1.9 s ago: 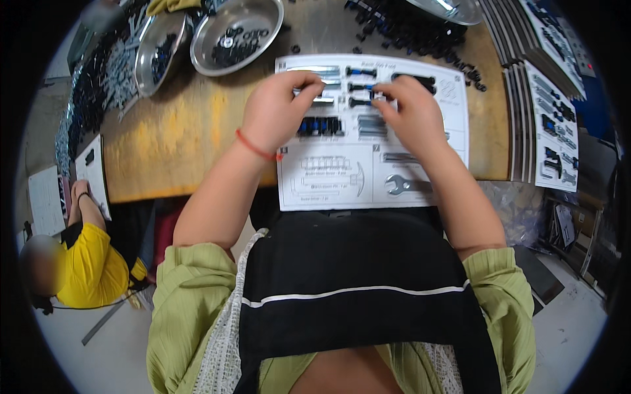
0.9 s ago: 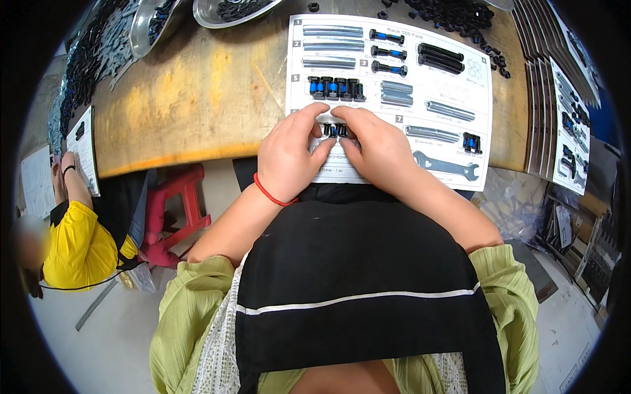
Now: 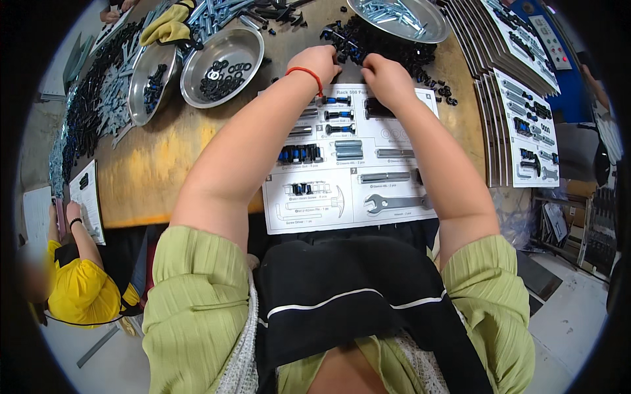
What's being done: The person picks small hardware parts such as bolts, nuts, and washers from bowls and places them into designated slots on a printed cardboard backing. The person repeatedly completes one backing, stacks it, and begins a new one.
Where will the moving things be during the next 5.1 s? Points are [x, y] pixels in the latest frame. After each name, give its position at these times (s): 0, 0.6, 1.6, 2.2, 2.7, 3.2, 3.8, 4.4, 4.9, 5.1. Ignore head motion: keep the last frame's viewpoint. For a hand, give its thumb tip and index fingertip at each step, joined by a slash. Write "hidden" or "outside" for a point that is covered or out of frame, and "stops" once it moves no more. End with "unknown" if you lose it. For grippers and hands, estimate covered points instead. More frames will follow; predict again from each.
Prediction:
black T-handle pin: hidden hidden hidden hidden hidden [335, 34] [352, 23] [330, 164] [322, 205] [321, 202]
bunch of short black screws: [351, 59] [375, 68] [324, 183] [326, 189] [318, 188] stops
left hand: [338, 68]/[330, 63] [368, 61]/[361, 57] [316, 188]/[312, 178] [320, 195]/[319, 187] [300, 190]/[293, 180] [247, 152]/[244, 153] [248, 148]/[245, 152] [303, 185]/[305, 173] [293, 212]/[290, 198] [292, 211]/[287, 200]
right hand: [364, 69]/[367, 69] [382, 80]/[384, 73] [334, 189]/[335, 183] [333, 192]/[333, 186] [336, 195]/[340, 185] [341, 38]/[344, 38] [344, 32]/[348, 23] [342, 171]/[341, 146] [342, 209]/[343, 198] [341, 207]/[341, 195]

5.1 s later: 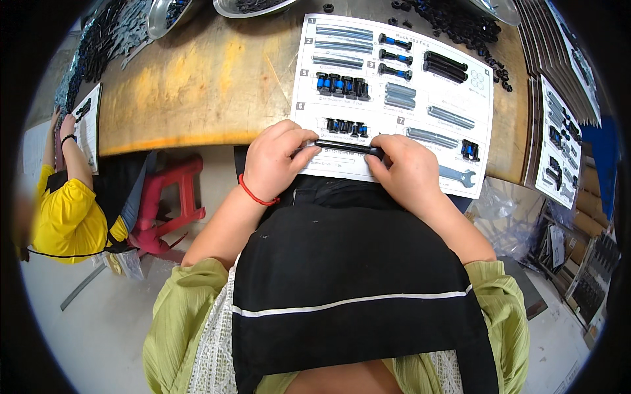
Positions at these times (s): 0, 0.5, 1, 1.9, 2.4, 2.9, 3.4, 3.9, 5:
left hand: [315, 152]/[312, 139] [273, 97]/[261, 80] [276, 95]/[270, 87] [277, 89]/[273, 84] [279, 89]/[276, 86] [272, 90]/[269, 85] [266, 91]/[263, 85] [261, 93]/[258, 89] [261, 92]/[258, 88]
right hand: [372, 159]/[376, 145] [460, 56]/[466, 45] outside [352, 165]/[344, 157] [347, 169]/[351, 166] [354, 170]/[357, 164] [497, 91]/[505, 86] [497, 86]/[498, 88] [501, 83]/[503, 86]

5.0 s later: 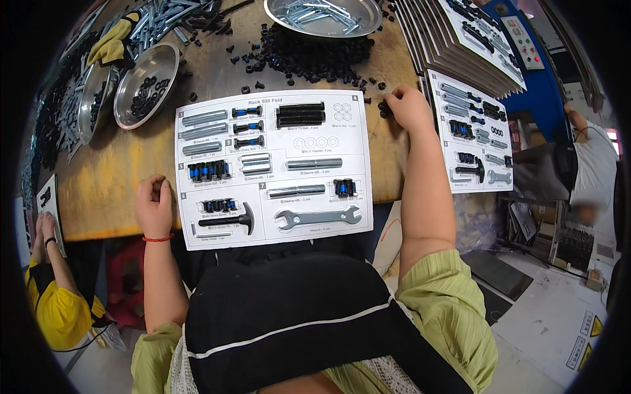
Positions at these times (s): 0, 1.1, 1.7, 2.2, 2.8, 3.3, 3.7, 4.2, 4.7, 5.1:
bunch of black nuts: [385, 108] [389, 109] [387, 110] [346, 109] stops
bunch of black washers: hidden hidden hidden hidden [142, 99] [143, 74] [300, 118] [317, 145] stops
left hand: [164, 182]/[162, 179] [164, 182]/[161, 177] [165, 182]/[163, 178] [165, 183]/[162, 180] [155, 104]/[154, 94] [160, 66]/[161, 68] [312, 112]/[302, 120] [297, 152]/[294, 137] [299, 148]/[291, 141] [301, 148]/[292, 139]
right hand: [388, 97]/[394, 99] [387, 118]/[386, 101] [386, 119]/[385, 102] [350, 119]/[342, 104] [379, 137]/[380, 134] [380, 128]/[381, 124] [313, 124]/[314, 116] [340, 143]/[337, 135] [314, 166]/[316, 145] [324, 163]/[326, 144]

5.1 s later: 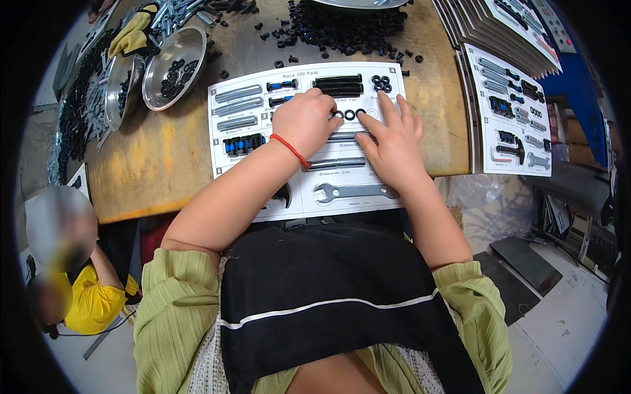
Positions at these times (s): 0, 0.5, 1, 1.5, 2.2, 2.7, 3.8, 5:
printed cardboard backing: [310, 142] [310, 142] [310, 142] [310, 142] [310, 142] [311, 143] [326, 148] [303, 130]
black washer: hidden [185, 72] [229, 56] [377, 111] [376, 119] stops
left hand: [338, 121]/[329, 112] [186, 66]/[181, 66] [228, 57]/[227, 60] [332, 127]/[328, 119] [215, 156]/[198, 141] [201, 138]/[217, 136] [225, 119]/[242, 107] [194, 137]/[206, 124]
right hand: [361, 137]/[364, 117] [418, 134]/[421, 119] [395, 125]/[402, 107] [377, 121]/[381, 107] [400, 125]/[403, 110] [408, 148]/[414, 124] [483, 163]/[495, 147] [415, 133]/[461, 112]

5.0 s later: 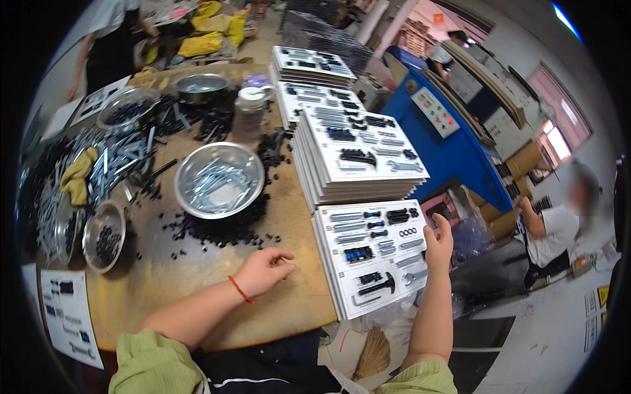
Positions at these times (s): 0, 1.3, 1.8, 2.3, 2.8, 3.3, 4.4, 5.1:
printed cardboard backing: [377, 252] [299, 299] stops
printed cardboard backing: [70, 315] [69, 331] [77, 338] [81, 344] [106, 340] [114, 348] stops
silver metal sleeve: hidden hidden hidden hidden hidden [50, 226] [53, 301] [53, 302]
right hand: [427, 230]/[436, 217] [187, 319]/[182, 311] [139, 327]/[136, 319] [84, 341]/[82, 319] [124, 340]/[132, 322] [50, 231]/[54, 217] [57, 307]/[61, 302] [58, 184]/[60, 178]

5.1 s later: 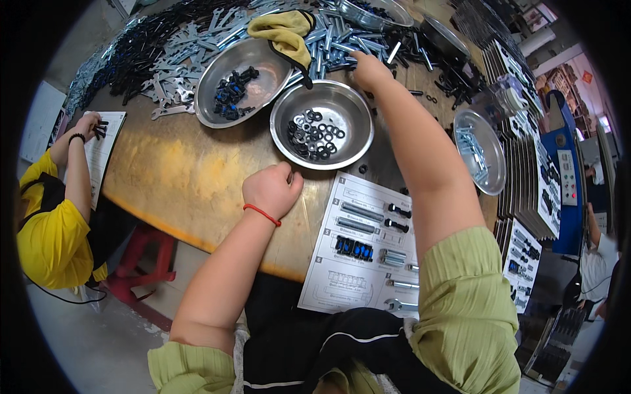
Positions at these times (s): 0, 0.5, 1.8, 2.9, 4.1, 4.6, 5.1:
silver metal sleeve: [351, 54] [364, 62] [366, 197] stops
black bolt with blue band: hidden hidden hidden [251, 98] [394, 218] [383, 225] [380, 225]
left hand: [297, 175]/[286, 182] [296, 172]/[285, 180] [299, 171]/[289, 176] [301, 173]/[292, 179] [386, 229]/[384, 222] [382, 232]/[376, 228] [400, 156]/[395, 142]
right hand: [360, 65]/[351, 54] [365, 70]/[367, 62] [290, 94]/[288, 84] [261, 104]/[259, 97] [408, 236]/[410, 230] [393, 235]/[392, 232] [408, 188]/[413, 184]

